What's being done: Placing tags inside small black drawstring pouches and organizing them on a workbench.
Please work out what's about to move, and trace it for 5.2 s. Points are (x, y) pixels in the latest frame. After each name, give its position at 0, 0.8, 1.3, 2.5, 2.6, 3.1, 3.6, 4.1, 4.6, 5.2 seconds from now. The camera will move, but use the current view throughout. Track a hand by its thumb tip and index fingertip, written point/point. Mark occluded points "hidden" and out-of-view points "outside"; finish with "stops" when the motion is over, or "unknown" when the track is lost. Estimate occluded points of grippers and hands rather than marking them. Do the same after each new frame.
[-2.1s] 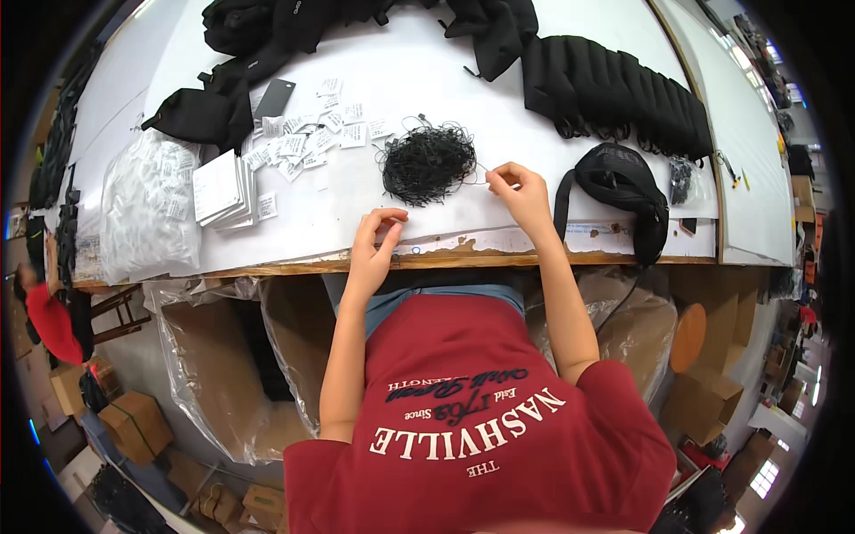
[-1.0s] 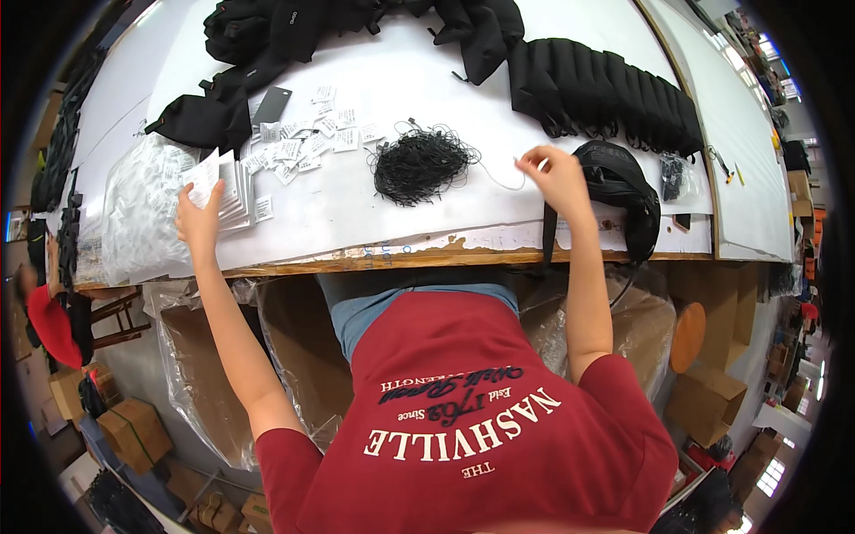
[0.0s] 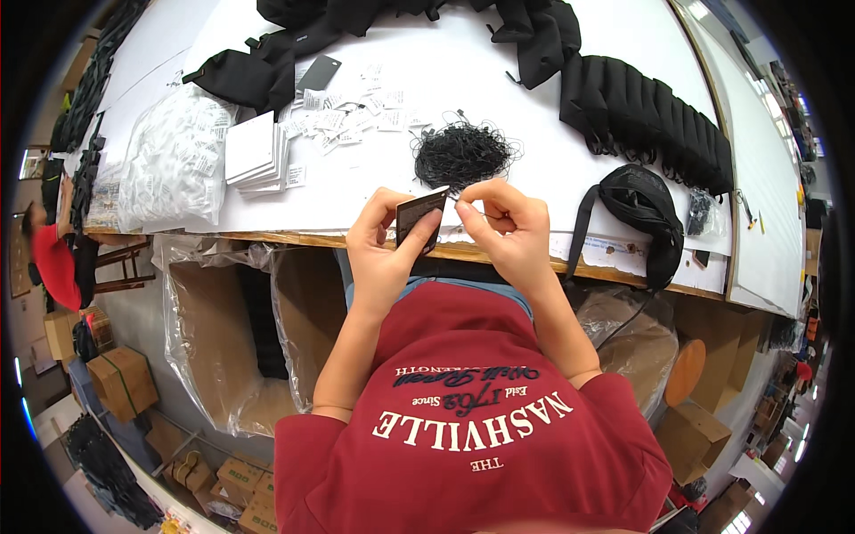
black folded hang tag: (419, 220) (422, 274) (435, 241) (487, 258) (484, 267) (487, 262) (463, 262) (436, 262) (447, 253) (458, 244)
thin black tag string: (456, 198) (443, 234) (438, 201) (498, 238) (494, 244) (496, 243) (477, 243) (456, 242) (459, 228) (452, 221)
black zippered pouch: (231, 77) (231, 77) (231, 77) (421, 118) (415, 150) (411, 149) (433, 172) (426, 176) (422, 170) (423, 170)
black zippered pouch: (277, 71) (277, 71) (277, 71) (400, 199) (394, 210) (376, 183) stops
left hand: (436, 220)/(423, 209) (431, 234)/(434, 237) (411, 144)/(413, 151) (374, 94)/(373, 106) (388, 116)/(375, 119) (468, 197)/(483, 189) (442, 243)/(442, 228) (412, 217)/(419, 221) (446, 230)/(444, 227) (441, 227)/(440, 225)
right hand: (461, 208)/(465, 207) (450, 239)/(455, 232) (449, 233)/(450, 237) (513, 252)/(512, 255) (507, 255)/(505, 258) (512, 251)/(509, 253) (457, 246)/(453, 233) (478, 236)/(479, 231) (441, 252)/(445, 248) (458, 222)/(457, 220)

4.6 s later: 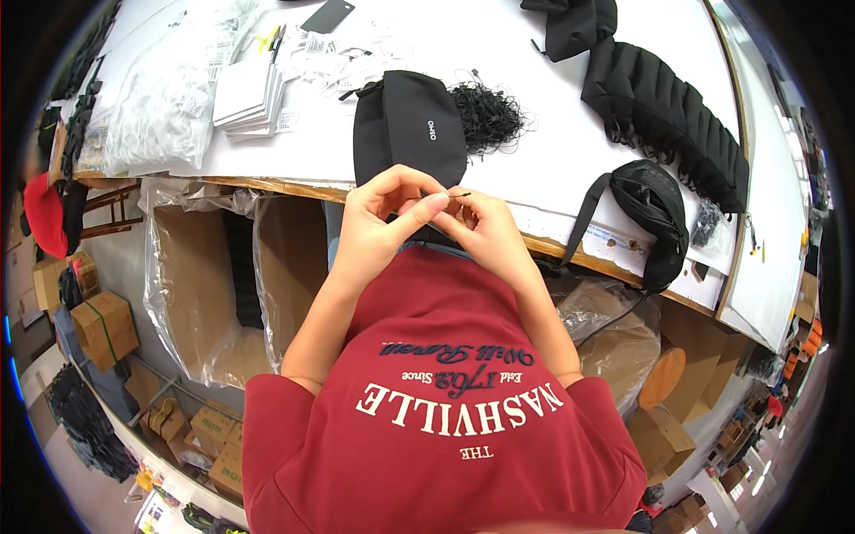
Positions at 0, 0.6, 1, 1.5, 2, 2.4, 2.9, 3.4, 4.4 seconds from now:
black folded hang tag: (439, 222) (454, 214) (451, 211) (460, 246) (465, 251) (471, 270) (433, 237) (456, 255) hidden
thin black tag string: (457, 195) (450, 186) (450, 184) (448, 214) (451, 220) hidden hidden hidden hidden
black zippered pouch: (425, 127) (426, 126) (427, 127) (428, 128) (427, 132) (421, 133) (423, 141) (437, 184) (425, 211)
left hand: (442, 196)/(441, 191) (438, 191)/(437, 189) (437, 189)/(437, 189) (436, 215)/(441, 205) (438, 222)/(441, 212) (456, 272)/(457, 265) (393, 167)/(399, 156) (413, 181)/(430, 166) (396, 247)/(410, 237)
right hand: (434, 217)/(438, 213) (457, 188)/(456, 186) (458, 192)/(459, 187) (454, 222)/(450, 219) (458, 220)/(452, 219) (417, 166)/(440, 151) (434, 168)/(451, 164) (484, 199)/(483, 192) (482, 177)/(483, 171)

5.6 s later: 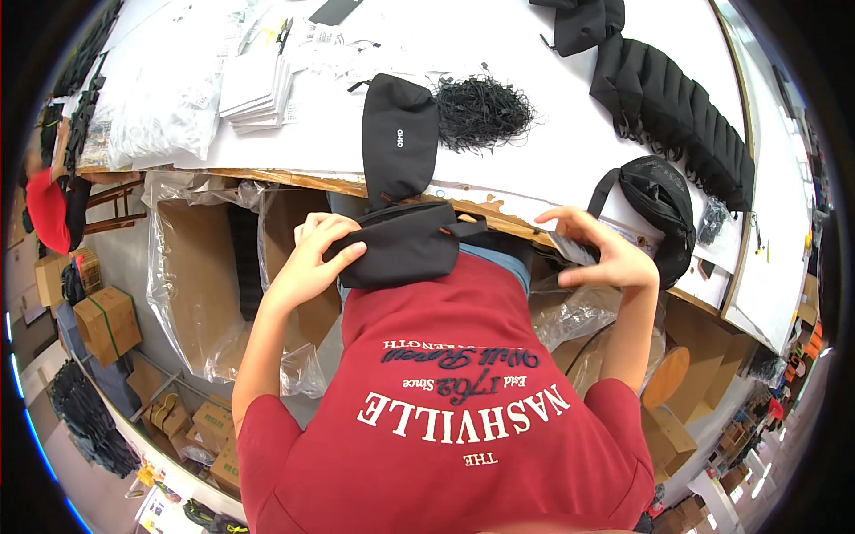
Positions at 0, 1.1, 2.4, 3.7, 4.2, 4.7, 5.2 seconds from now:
black folded hang tag: (572, 248) (533, 137) hidden hidden hidden hidden hidden
thin black tag string: (516, 230) (528, 197) hidden hidden hidden hidden hidden
black zippered pouch: (399, 246) (425, 248) (442, 239) (393, 129) (382, 133) (460, 187) (438, 173)
left hand: (360, 251)/(354, 237) (378, 265)/(371, 258) (416, 198)/(417, 190) (390, 127)/(405, 105) (375, 139)/(384, 104) (470, 190)/(476, 154) (443, 154)/(452, 134)
right hand: (562, 284)/(545, 227) (545, 126)/(528, 144) (470, 270)/(470, 244) (464, 181)/(466, 136) (510, 182)/(518, 166) (529, 115)/(544, 96) (495, 173)/(505, 166)

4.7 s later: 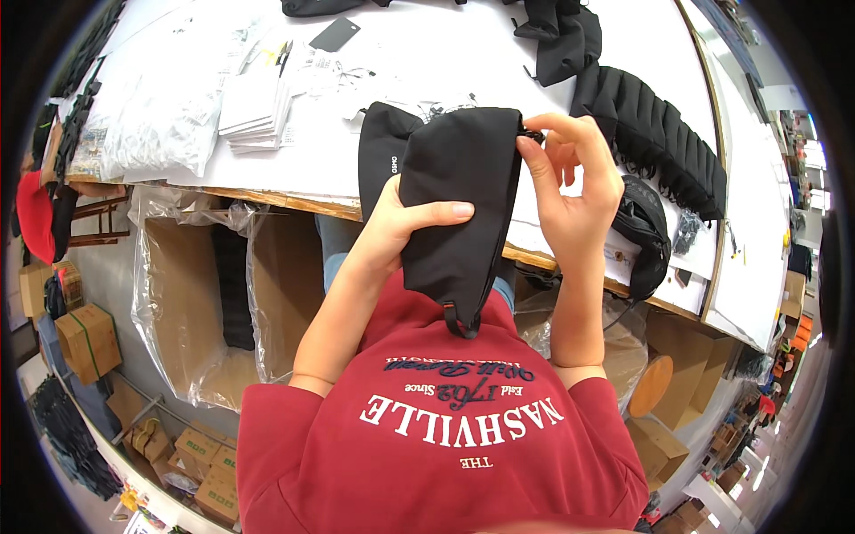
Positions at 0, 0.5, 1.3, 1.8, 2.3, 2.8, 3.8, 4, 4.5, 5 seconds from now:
black zippered pouch: (457, 207) (495, 181) (417, 174) (450, 161) (568, 162) (642, 85) (614, 87) (616, 85) (625, 94) (629, 81)
left hand: (465, 209)/(469, 177) (440, 176)/(447, 159) (381, 128)/(394, 127) (359, 156)/(337, 124) (355, 200)/(372, 171) (385, 205)/(397, 208) (369, 199)/(382, 203) (366, 198)/(379, 202) (350, 192)/(365, 199) (355, 170)/(334, 159)
right hand: (520, 141)/(534, 124) (489, 193)/(498, 187) (452, 256)/(453, 242) (498, 202)/(502, 151) (529, 245)/(517, 205) (609, 102)/(632, 90) (603, 106)/(622, 88) (605, 107)/(621, 96) (601, 111)/(639, 112) (478, 132)/(482, 130)

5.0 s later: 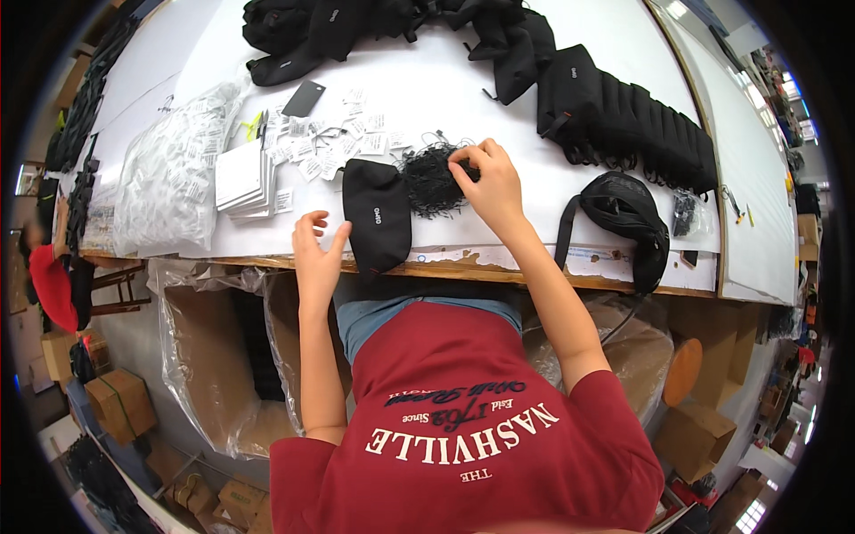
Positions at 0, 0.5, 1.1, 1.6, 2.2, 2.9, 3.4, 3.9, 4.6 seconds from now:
black folded hang tag: (238, 174) (239, 172) (237, 164) (234, 165) (287, 159) (407, 242) (403, 252) (418, 289) (433, 285)
thin black tag string: hidden hidden (466, 126) (491, 142) (524, 177) (437, 215) (437, 215) (437, 253) (441, 268)
left hand: (346, 226)/(325, 218) (260, 181)/(216, 178) (260, 167)/(213, 161) (253, 165)/(207, 160) (307, 179)/(241, 146) (430, 239)/(416, 227) (425, 240)/(419, 228) (418, 254)/(430, 256) (348, 270)/(339, 268)
right hand: (452, 167)/(456, 165) (402, 148)/(406, 145) (503, 91)/(505, 91) (519, 121)/(522, 105) (551, 136)/(548, 118) (444, 225)/(446, 202) (440, 227)/(447, 202) (445, 256)/(448, 251) (447, 287)/(450, 290)

